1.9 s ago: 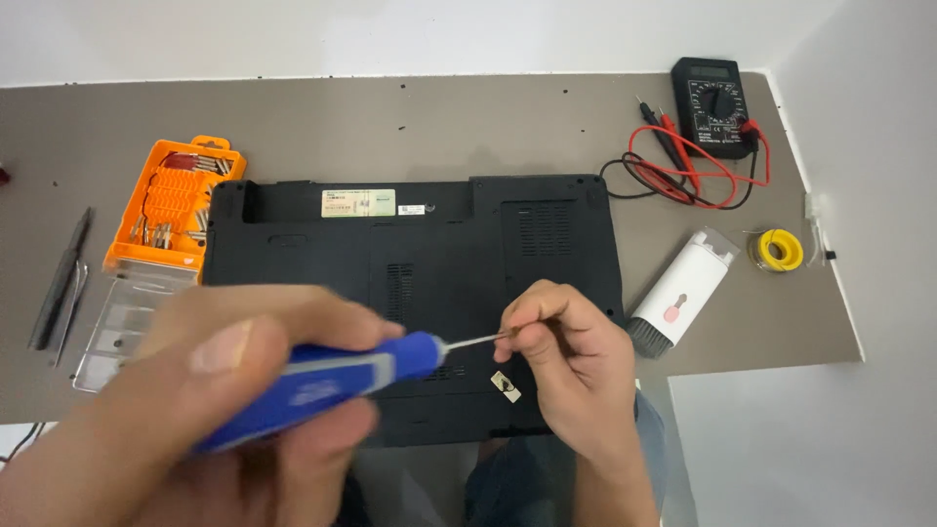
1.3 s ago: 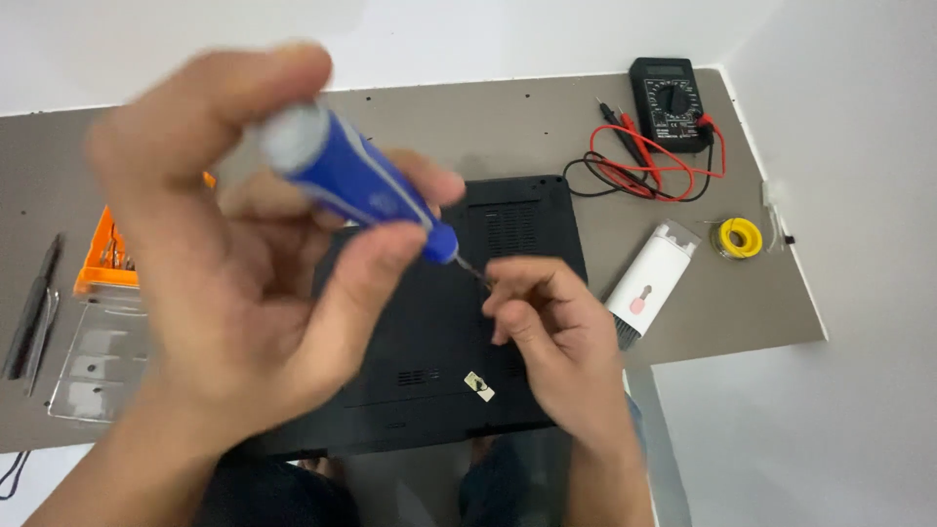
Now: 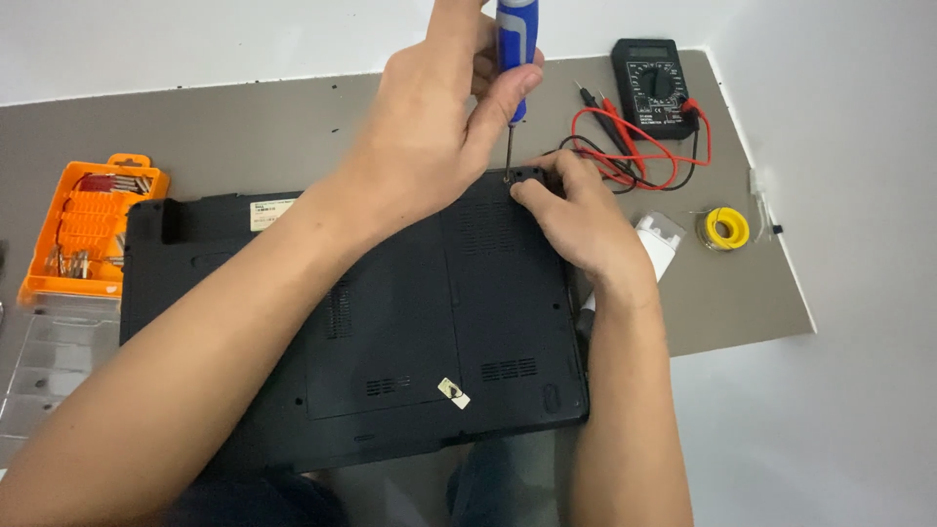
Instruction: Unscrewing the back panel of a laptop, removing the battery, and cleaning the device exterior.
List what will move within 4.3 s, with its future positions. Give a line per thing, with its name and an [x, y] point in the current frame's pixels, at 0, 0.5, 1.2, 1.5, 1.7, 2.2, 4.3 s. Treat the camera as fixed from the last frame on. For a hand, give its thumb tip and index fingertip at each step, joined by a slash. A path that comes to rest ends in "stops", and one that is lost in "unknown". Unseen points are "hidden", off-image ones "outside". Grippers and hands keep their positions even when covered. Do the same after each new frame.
left hand: [525, 72]/[518, 4] [537, 76]/[526, 40] [531, 79]/[522, 46] [533, 77]/[518, 51] [535, 78]/[518, 54] [529, 82]/[516, 66] [538, 49]/[508, 60]

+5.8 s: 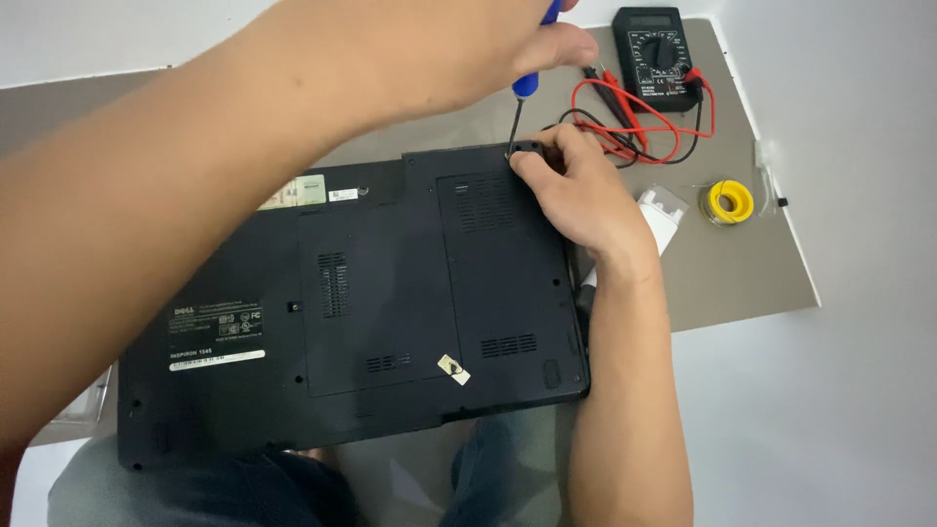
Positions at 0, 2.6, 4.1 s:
blue and grey screwdriver: [536, 51] [526, 30] [511, 73]
left hand: [590, 58]/[510, 57] [515, 43]/[491, 29] [582, 39]/[514, 66]

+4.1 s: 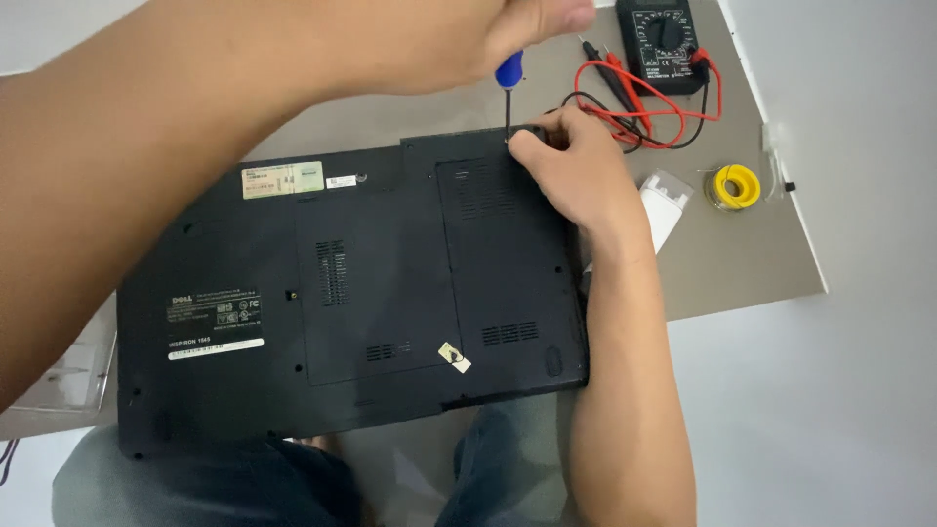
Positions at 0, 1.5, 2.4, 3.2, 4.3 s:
blue and grey screwdriver: [508, 56] [527, 17] [544, 12] stops
small screw: [508, 143] [525, 138] [549, 130] [540, 134] [539, 134]
left hand: [581, 19]/[510, 48] [523, 25]/[538, 14] [574, 35]/[559, 1] [537, 23]/[568, 9] [518, 38]/[573, 23]
right hand: [521, 142]/[521, 144] [534, 140]/[530, 140] [538, 139]/[542, 149] stops

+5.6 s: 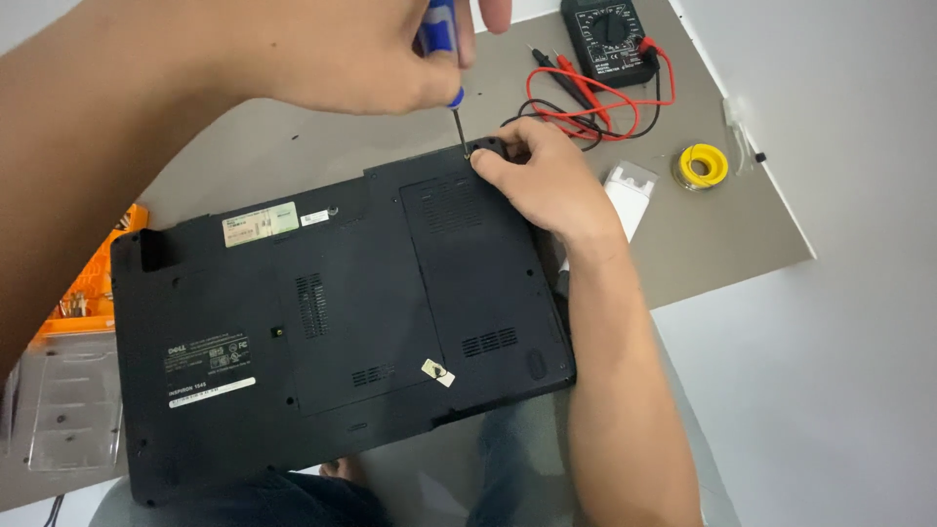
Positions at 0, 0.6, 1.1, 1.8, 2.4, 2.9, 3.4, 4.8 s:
blue and grey screwdriver: [442, 44] [452, 45] [459, 45] [451, 77] [458, 56] [445, 55] [460, 67] [466, 107]

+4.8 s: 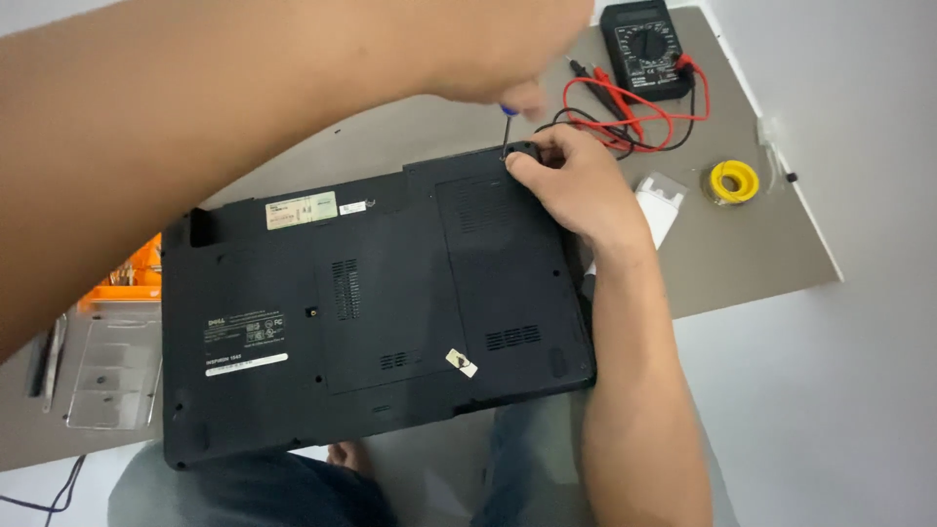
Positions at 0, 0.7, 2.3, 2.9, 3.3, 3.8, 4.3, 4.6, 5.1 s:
blue and grey screwdriver: [509, 105] [494, 78] outside outside outside outside outside outside outside
small screw: hidden hidden hidden hidden outside outside [14, 384] [17, 385] [16, 393]
left hand: [525, 96]/[523, 66] [510, 104]/[495, 46] outside outside outside outside outside outside outside
right hand: [513, 157]/[518, 165] [506, 160]/[519, 150] [451, 212]/[453, 179] [363, 296]/[370, 250] [361, 298]/[368, 251] [350, 297]/[353, 253] outside outside/[13, 397] outside/[17, 387]

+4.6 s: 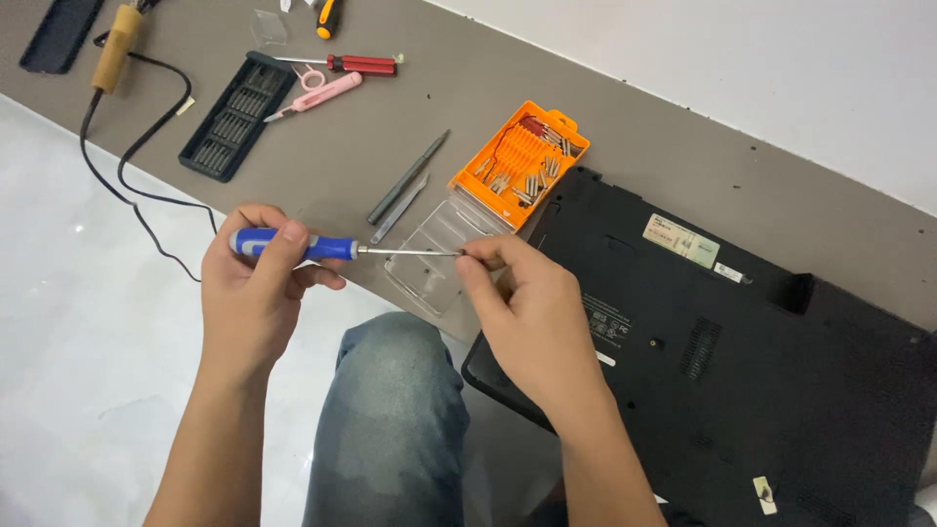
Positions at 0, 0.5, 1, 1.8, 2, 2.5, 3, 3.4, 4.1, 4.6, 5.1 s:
blue and grey screwdriver: [319, 247] [318, 251] [345, 295] [873, 298] [872, 306] [851, 319] [869, 325] [855, 316] outside outside outside
small screw: [461, 253] [434, 248] hidden hidden hidden hidden outside outside outside [926, 339] hidden
left hand: [298, 224]/[291, 232] [304, 228]/[289, 239] [323, 277]/[302, 273] [897, 294]/[850, 256] [901, 283]/[855, 255] [866, 295]/[826, 264] [879, 307]/[833, 270] [875, 287]/[815, 262] outside outside outside
right hand: [464, 265]/[456, 262] [441, 252]/[438, 245] [614, 293]/[606, 310] outside outside outside outside outside [858, 383]/[880, 344] [843, 384]/[854, 348] [843, 391]/[854, 348]

